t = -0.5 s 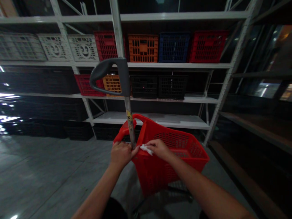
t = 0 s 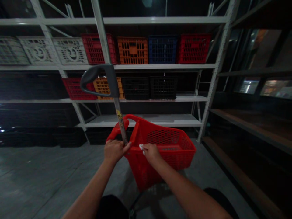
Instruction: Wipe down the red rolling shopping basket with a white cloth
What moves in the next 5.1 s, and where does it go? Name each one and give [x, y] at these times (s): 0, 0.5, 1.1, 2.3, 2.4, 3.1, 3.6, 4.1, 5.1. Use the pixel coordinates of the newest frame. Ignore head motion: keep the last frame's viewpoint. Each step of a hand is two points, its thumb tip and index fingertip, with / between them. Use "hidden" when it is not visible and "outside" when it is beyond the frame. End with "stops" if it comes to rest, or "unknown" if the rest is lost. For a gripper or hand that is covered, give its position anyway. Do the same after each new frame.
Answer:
white cloth: [142, 148] [175, 149] [181, 150] [167, 151] [180, 152] [154, 165] [158, 183] [165, 194] [158, 186]
left hand: [130, 143]/[122, 147] [127, 140]/[120, 143] [126, 140]/[119, 142] [124, 141]/[118, 143] [124, 141]/[118, 143] [156, 165]/[153, 153] [160, 177]/[159, 175] [161, 197]/[164, 187] [160, 184]/[158, 175]
right hand: [145, 149]/[140, 149] [176, 151]/[171, 148] [180, 152]/[176, 149] [170, 153]/[165, 151] [183, 154]/[178, 152] [160, 164]/[158, 162] [161, 129]/[163, 131] [152, 131]/[153, 133] [160, 182]/[159, 175]

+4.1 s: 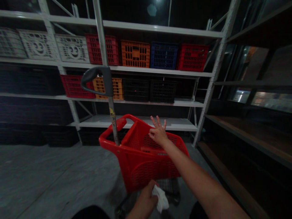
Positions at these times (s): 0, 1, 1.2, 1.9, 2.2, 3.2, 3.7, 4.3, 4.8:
white cloth: [160, 198] [154, 189] [159, 183] [153, 188] [143, 179] [134, 152] [140, 152] [133, 150] [147, 152]
left hand: [156, 201]/[160, 191] [156, 187]/[154, 178] [158, 195]/[152, 191] [148, 188]/[144, 189] [143, 178]/[140, 182] [120, 138]/[116, 142] stops
right hand: [150, 133]/[151, 135] [156, 184]/[156, 178] [163, 176]/[161, 176] [155, 180]/[154, 178] [145, 188]/[141, 177] [135, 150]/[131, 150] [143, 150]/[137, 148] [135, 149]/[131, 146] [148, 151]/[145, 151]

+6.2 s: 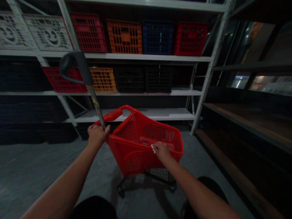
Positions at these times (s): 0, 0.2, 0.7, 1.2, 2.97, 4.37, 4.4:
red plastic shopping cart: [142, 143] [142, 143] [143, 142] [138, 139] hidden [136, 146] [136, 146]
white cloth: [154, 148] [154, 147] [168, 152] [165, 160] [161, 151] [153, 163] [156, 161]
left hand: [110, 127]/[105, 131] [110, 126]/[105, 130] [134, 141]/[132, 134] [151, 148]/[150, 150] unknown
right hand: [154, 147]/[152, 147] [154, 147]/[151, 148] [168, 150]/[165, 148] [165, 158]/[161, 159] [162, 153]/[159, 153] [155, 163]/[153, 166] [157, 161]/[155, 164]

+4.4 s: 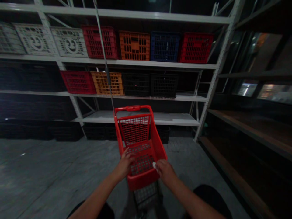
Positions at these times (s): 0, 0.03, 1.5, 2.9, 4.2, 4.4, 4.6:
white cloth: [155, 166] [158, 164] [158, 144] [150, 155] [144, 151] [158, 138] [149, 144]
left hand: [128, 164]/[136, 164] [127, 165]/[136, 164] [152, 165]/[148, 172] [137, 166]/[135, 172] [126, 167]/[124, 172] [121, 167]/[119, 172] [129, 161]/[126, 162]
right hand: [158, 166]/[155, 169] [160, 165]/[157, 168] [158, 144]/[155, 144] [151, 154]/[148, 156] [147, 152]/[144, 153] [158, 140]/[155, 141] [146, 147]/[144, 148]

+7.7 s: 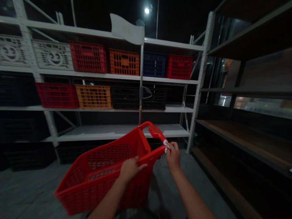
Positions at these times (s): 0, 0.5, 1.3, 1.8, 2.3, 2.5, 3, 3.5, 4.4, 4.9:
red plastic shopping cart: [116, 172] [116, 172] [113, 173] [113, 174] [111, 175] [112, 173] [117, 170] [117, 171] [120, 169] [115, 168]
white cloth: [167, 145] [159, 155] [161, 144] [155, 142] [153, 144] [152, 135] [164, 146] [149, 169] [159, 150] [146, 152]
left hand: [145, 164]/[138, 162] [145, 164]/[138, 163] [143, 167]/[134, 166] [142, 172]/[134, 165] [141, 173]/[134, 166] [140, 174]/[132, 168] [139, 173]/[133, 166] [140, 172]/[132, 167] [125, 173]/[123, 170] [154, 161]/[143, 162]
right hand: [167, 150]/[163, 146] [161, 158]/[158, 155] [163, 145]/[160, 146] [158, 144]/[157, 147] [154, 143]/[153, 146] [154, 137]/[152, 138] [166, 146]/[162, 145] [154, 172]/[151, 169] [161, 149]/[157, 148] [148, 150]/[144, 150]

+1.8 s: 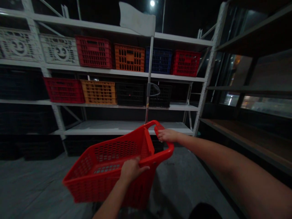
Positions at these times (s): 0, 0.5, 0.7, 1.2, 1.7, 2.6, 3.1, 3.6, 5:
red plastic shopping cart: [120, 168] [118, 169] [119, 167] [123, 164] [123, 165] [126, 163] [122, 163] [119, 161] [119, 157]
white cloth: [160, 139] [158, 140] [157, 132] [170, 143] [155, 165] [165, 147] [152, 149] [139, 152] [134, 146]
left hand: [148, 167]/[139, 160] [146, 169]/[139, 161] [145, 170]/[137, 163] [144, 168]/[138, 161] [145, 167]/[137, 162] [131, 167]/[128, 164] [161, 158]/[149, 158] [146, 164]/[137, 163] [137, 164]/[130, 162]
right hand: [163, 141]/[162, 144] [159, 140]/[159, 142] [159, 133]/[157, 135] [171, 143]/[168, 142] [159, 168]/[156, 165] [167, 146]/[163, 145] [154, 147]/[150, 147] [146, 148]/[139, 149] [137, 145]/[135, 150]

